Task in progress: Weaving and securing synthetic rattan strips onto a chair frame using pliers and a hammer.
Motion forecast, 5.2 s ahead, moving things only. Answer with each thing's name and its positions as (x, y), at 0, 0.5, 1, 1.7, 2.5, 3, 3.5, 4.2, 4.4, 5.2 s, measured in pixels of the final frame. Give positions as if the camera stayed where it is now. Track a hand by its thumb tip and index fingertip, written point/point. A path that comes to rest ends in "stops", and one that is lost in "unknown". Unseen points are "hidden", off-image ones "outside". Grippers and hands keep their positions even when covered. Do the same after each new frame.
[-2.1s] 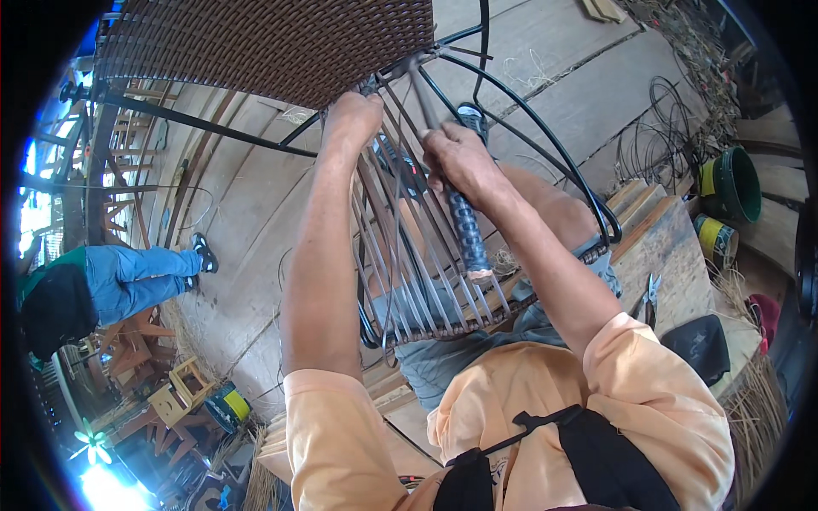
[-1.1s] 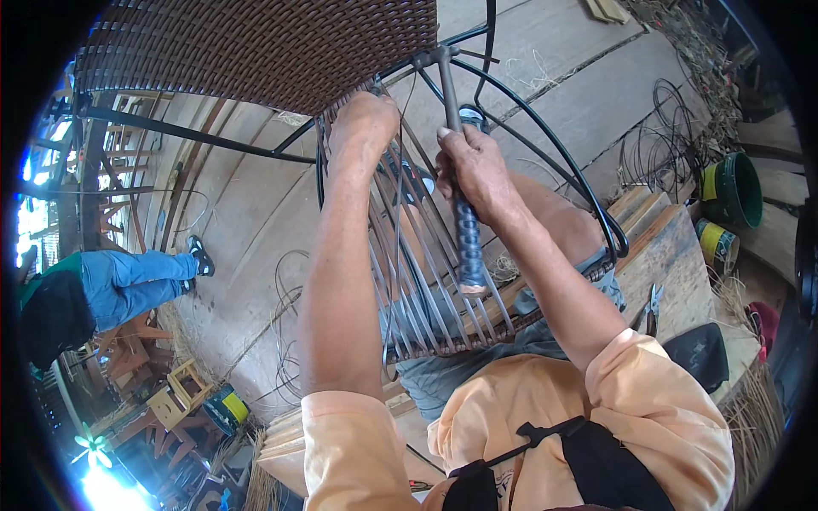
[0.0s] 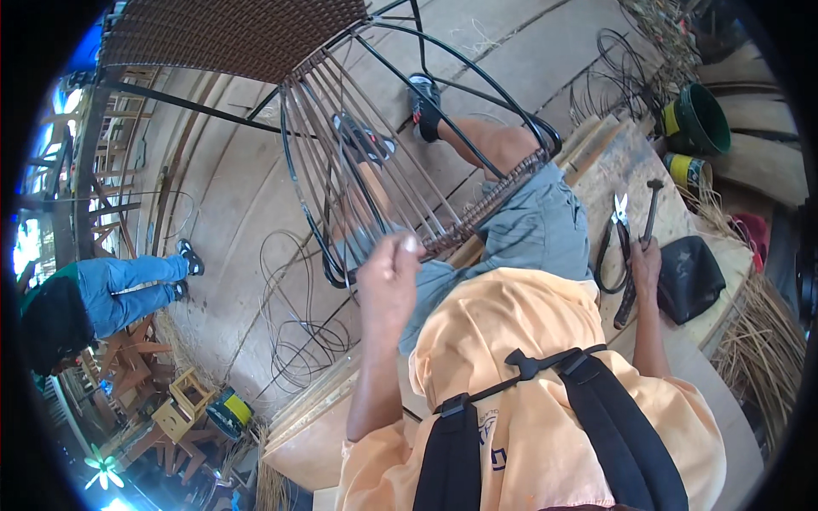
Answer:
hammer with dark wrapped handle: (643, 249) (624, 272) (636, 276) (636, 276) (636, 276) hidden hidden hidden hidden hidden
long brown synthetic rattan strip: (302, 319) (303, 335) (310, 348) (336, 362) (305, 358) (277, 289) (270, 257) (262, 239) (264, 258) (267, 320)
left hand: (413, 243)/(416, 241) (426, 259)/(424, 247) (423, 243)/(422, 235) (452, 234)/(438, 198) (430, 219)/(416, 187) (381, 100)/(375, 100) (349, 67)/(338, 60) (350, 57)/(342, 56) (354, 70)/(353, 76) (370, 82)/(354, 79)
right hand: (634, 238)/(639, 246) (623, 211)/(626, 198) (506, 206)/(500, 204) (493, 240)/(485, 238) (459, 189)/(453, 202) (357, 66)/(355, 77) (364, 62)/(361, 67) (343, 68)/(337, 68) (346, 70)/(341, 72) (403, 120)/(397, 125)

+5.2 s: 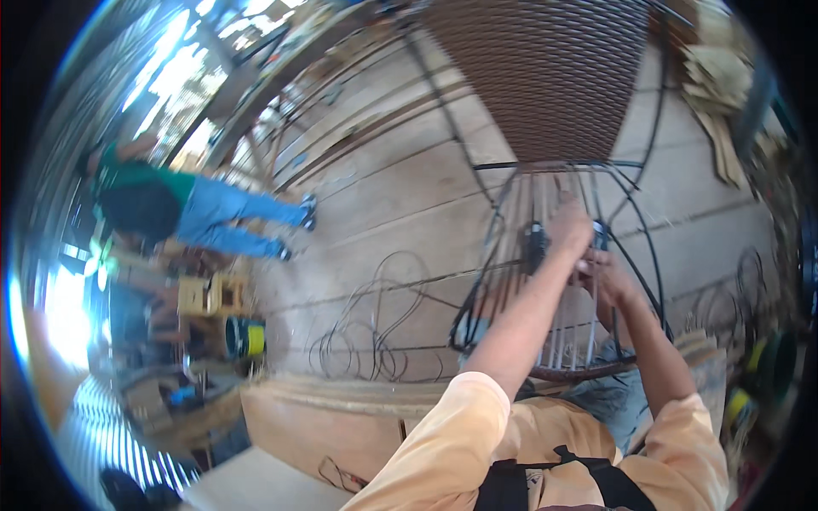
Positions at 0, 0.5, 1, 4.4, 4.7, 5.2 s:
metal chair frame with brown rattan weave: (562, 172) (556, 177) (546, 194) (583, 205) stops
long brown synthetic rattan strip: (377, 326) (276, 423) (342, 357) (396, 375) (405, 415) (435, 340)
left hand: (578, 212)/(566, 199) (410, 425)/(383, 352) (226, 390)/(214, 391) (220, 389)/(207, 386) (386, 353)/(379, 326) (480, 460)/(491, 451)
right hand: (583, 260)/(576, 260) (550, 254)/(535, 255) (482, 349)/(480, 335) outside (399, 378)/(425, 360) unknown

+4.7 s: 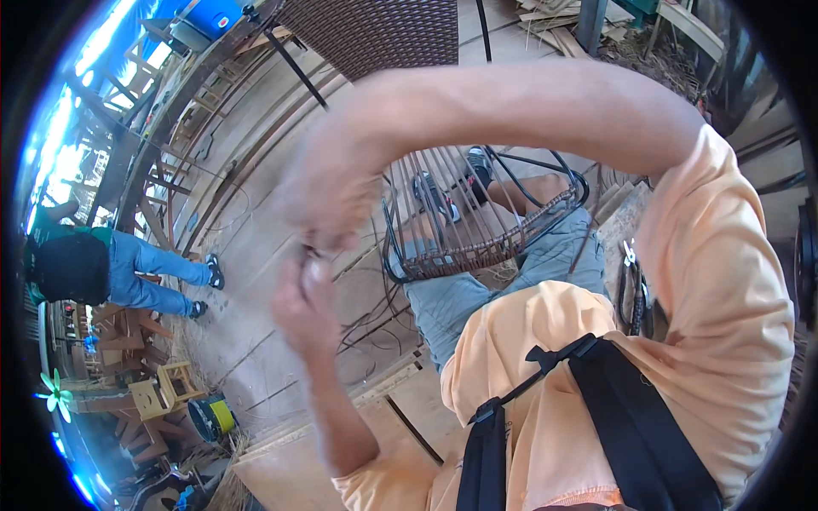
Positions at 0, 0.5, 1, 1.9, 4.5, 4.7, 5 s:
metal chair frame with brown rattan weave: (415, 61) (415, 61) (422, 90) (416, 84) (414, 103) stops
long brown synthetic rattan strip: (364, 313) (356, 222) (527, 93) (484, 168) (650, 128) (580, 121) (543, 90)
left hand: (320, 260)/(305, 248) (468, 340)/(474, 333) (431, 135)/(424, 130) (461, 111)/(461, 89) (602, 135)/(595, 96) (701, 176)/(699, 173) (647, 136)/(638, 95)
right hand: (335, 250)/(351, 225) (606, 1)/outside (479, 75)/(475, 75) (442, 101)/(436, 96) unknown

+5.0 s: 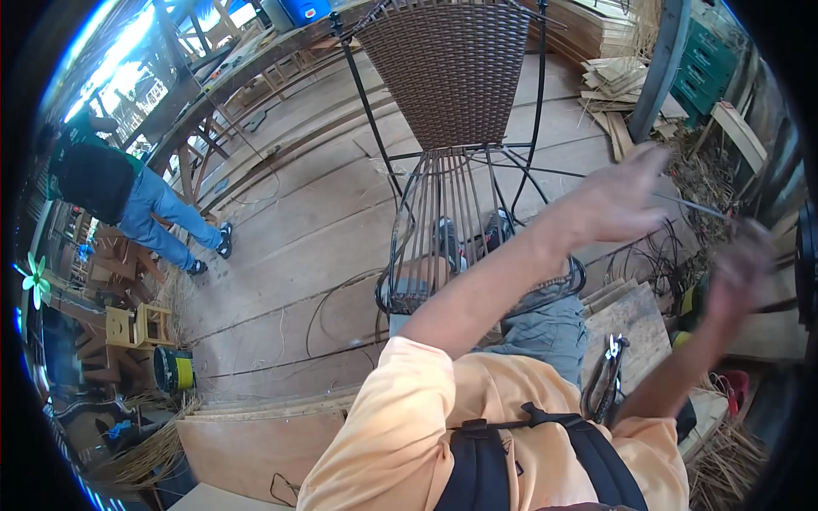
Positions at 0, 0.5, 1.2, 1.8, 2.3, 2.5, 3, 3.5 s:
long brown synthetic rattan strip: (575, 176) (514, 175) (375, 268) (364, 292) (381, 288) (385, 290) (379, 285) (282, 311)
left hand: (658, 243)/(662, 201) (648, 254)/(623, 265) (391, 343)/(376, 332) (396, 322)/(404, 324) (405, 353)/(408, 359) (415, 351)/(418, 355) (429, 383)/(426, 388) (158, 332)/(155, 341)
right hand: (751, 264)/(744, 247) (561, 220)/(561, 198) (571, 205)/(556, 207) (576, 205)/(566, 209) (615, 190)/(602, 191) (619, 196)/(607, 199) (599, 206)/(593, 211) (572, 208)/(563, 210)

